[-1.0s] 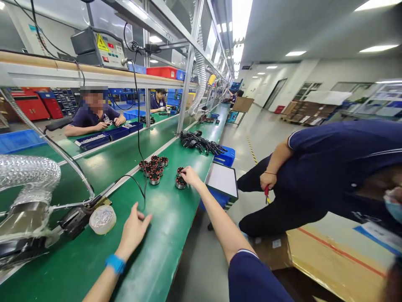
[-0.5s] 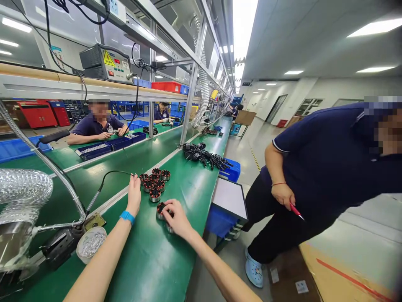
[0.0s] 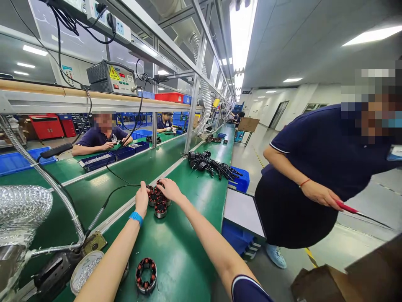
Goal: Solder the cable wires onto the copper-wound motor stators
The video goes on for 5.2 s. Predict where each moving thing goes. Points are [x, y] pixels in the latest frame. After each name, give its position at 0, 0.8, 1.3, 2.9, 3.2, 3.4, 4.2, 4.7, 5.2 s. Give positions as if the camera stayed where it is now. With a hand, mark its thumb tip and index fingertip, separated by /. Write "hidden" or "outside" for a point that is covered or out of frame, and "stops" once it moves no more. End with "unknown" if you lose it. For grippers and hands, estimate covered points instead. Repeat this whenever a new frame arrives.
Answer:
copper-wound motor stator: [146, 275] [146, 275] [146, 275] [146, 275] [146, 275] [146, 275] outside outside outside
bunch of copper-wound stators: [158, 199] [163, 210] [153, 274] outside stops
soldering iron: hidden hidden hidden [107, 213] hidden outside outside outside outside
right hand: [158, 185]/[158, 184] [164, 198]/[165, 197] [160, 248]/[162, 241] [95, 200]/[103, 210] outside outside outside unknown

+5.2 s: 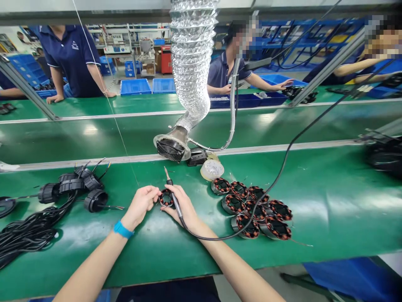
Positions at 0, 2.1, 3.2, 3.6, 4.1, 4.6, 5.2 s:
soldering iron: [174, 196] [175, 199] [166, 191] [172, 192] [185, 191] [188, 196] [187, 196]
thin solder wire: [126, 149] hidden [141, 150] [135, 152] [131, 151] stops
black cable with round cap: hidden hidden hidden [139, 219] [138, 211] stops
right hand: [163, 208]/[165, 187] [163, 205]/[167, 187] [159, 192]/[156, 182] [157, 194]/[162, 182] [174, 186]/[172, 182] [179, 189]/[171, 191] [179, 188]/[171, 191]

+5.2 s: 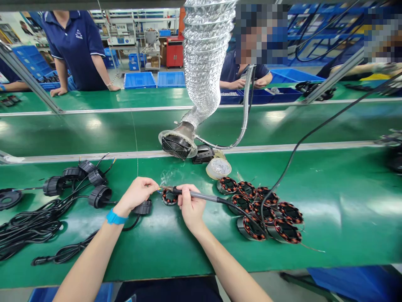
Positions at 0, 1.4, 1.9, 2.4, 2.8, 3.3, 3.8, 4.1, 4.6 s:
soldering iron: [193, 195] [166, 191] [172, 194] [176, 195] [191, 214] [191, 214] [193, 210] [195, 210] [190, 208]
thin solder wire: [136, 148] [136, 148] [131, 150] [131, 151] stops
right hand: [185, 186]/[177, 189] [164, 188]/[153, 180] [165, 193]/[160, 183] [167, 192]/[166, 181] [180, 205]/[174, 203] [179, 204]/[174, 202] [182, 201]/[176, 200] [185, 201]/[178, 199] [182, 198]/[178, 192]

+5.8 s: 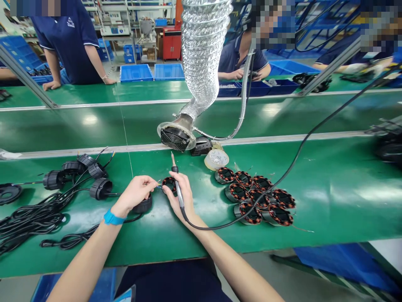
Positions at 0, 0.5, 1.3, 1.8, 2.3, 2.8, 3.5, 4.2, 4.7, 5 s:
soldering iron: [178, 186] [169, 185] [169, 189] [178, 188] [184, 194] [193, 205] [196, 198] [184, 189] [178, 185] [178, 184]
thin solder wire: [128, 146] [134, 145] [134, 145] [134, 146] [132, 146] [133, 146] [133, 146] [132, 146] [132, 142] [130, 138]
left hand: [161, 182]/[156, 189] [159, 184]/[158, 188] [162, 186]/[157, 194] [165, 189]/[160, 197] [163, 186]/[157, 194] stops
right hand: [166, 186]/[169, 173] [164, 184]/[158, 175] [165, 190]/[160, 180] [169, 191]/[170, 175] [178, 192]/[176, 182] [184, 199]/[177, 196] [189, 192]/[182, 192] [175, 190]/[177, 179] [167, 191]/[170, 174] [168, 191]/[171, 176]

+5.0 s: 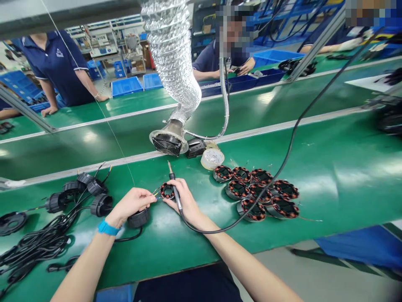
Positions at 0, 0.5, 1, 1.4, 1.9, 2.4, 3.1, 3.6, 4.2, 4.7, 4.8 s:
copper-wound motor stator: [167, 191] [168, 192] [168, 191] [167, 192] [167, 192] [167, 192] [154, 169] stops
copper-wound motor stator: [252, 209] [252, 209] [252, 209] [252, 209] [252, 209] [252, 209] [241, 210] [214, 209] [175, 212] stops
soldering iron: [175, 190] [176, 191] [177, 190] [177, 191] [176, 192] [176, 192] [251, 221] [225, 222] [184, 211] stops
thin solder wire: [122, 152] [119, 150] [122, 148] [118, 150] [122, 148] [120, 148] [109, 152] [117, 161] [120, 161] [116, 162] [122, 160]
black cable with round cap: [138, 217] [140, 217] [142, 217] [141, 217] [143, 214] [142, 213] [134, 186] stops
left hand: [158, 199]/[154, 203] [165, 198]/[157, 205] [166, 198]/[155, 202] [162, 196]/[155, 205] [163, 190]/[158, 199] [161, 189]/[156, 195] [133, 159]/[133, 161] [175, 217]/[173, 223] [166, 211]/[168, 221] [165, 209]/[164, 219] [167, 208]/[166, 219]
right hand: [166, 199]/[167, 184] [166, 199]/[168, 184] [167, 200]/[168, 184] [167, 200]/[169, 184] [167, 200]/[169, 185] [167, 200]/[168, 185] [237, 220]/[239, 205] [218, 221]/[211, 208] [171, 220]/[176, 202] [174, 224]/[175, 205] [174, 224]/[174, 206]

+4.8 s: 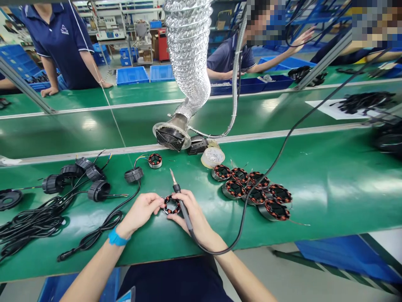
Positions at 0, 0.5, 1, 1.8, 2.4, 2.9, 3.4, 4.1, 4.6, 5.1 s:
soldering iron: [182, 205] [184, 205] [184, 205] [183, 206] [184, 206] [184, 204] [181, 199] [182, 199] [180, 199] [175, 200]
thin solder wire: [125, 148] [126, 147] [129, 148] [129, 152] [123, 149] [112, 143] [123, 138] [140, 147] [135, 148] [134, 150]
black cable with round cap: [99, 191] [99, 191] [99, 191] [99, 191] [99, 190] [76, 204] [96, 224] [144, 220] [143, 225] [144, 224]
left hand: [165, 199]/[163, 209] [163, 197]/[162, 207] [169, 195]/[168, 207] [168, 202]/[165, 214] [120, 197]/[114, 205] [68, 187]/[72, 184] [112, 208]/[110, 204] [162, 200]/[161, 204] stops
right hand: [170, 215]/[172, 198] [170, 215]/[174, 198] [171, 214]/[175, 198] [171, 212]/[174, 199] [171, 211]/[175, 198] [171, 210]/[176, 197] [169, 207]/[172, 192] [168, 202]/[172, 192] [168, 201]/[171, 190] [159, 203]/[167, 192]

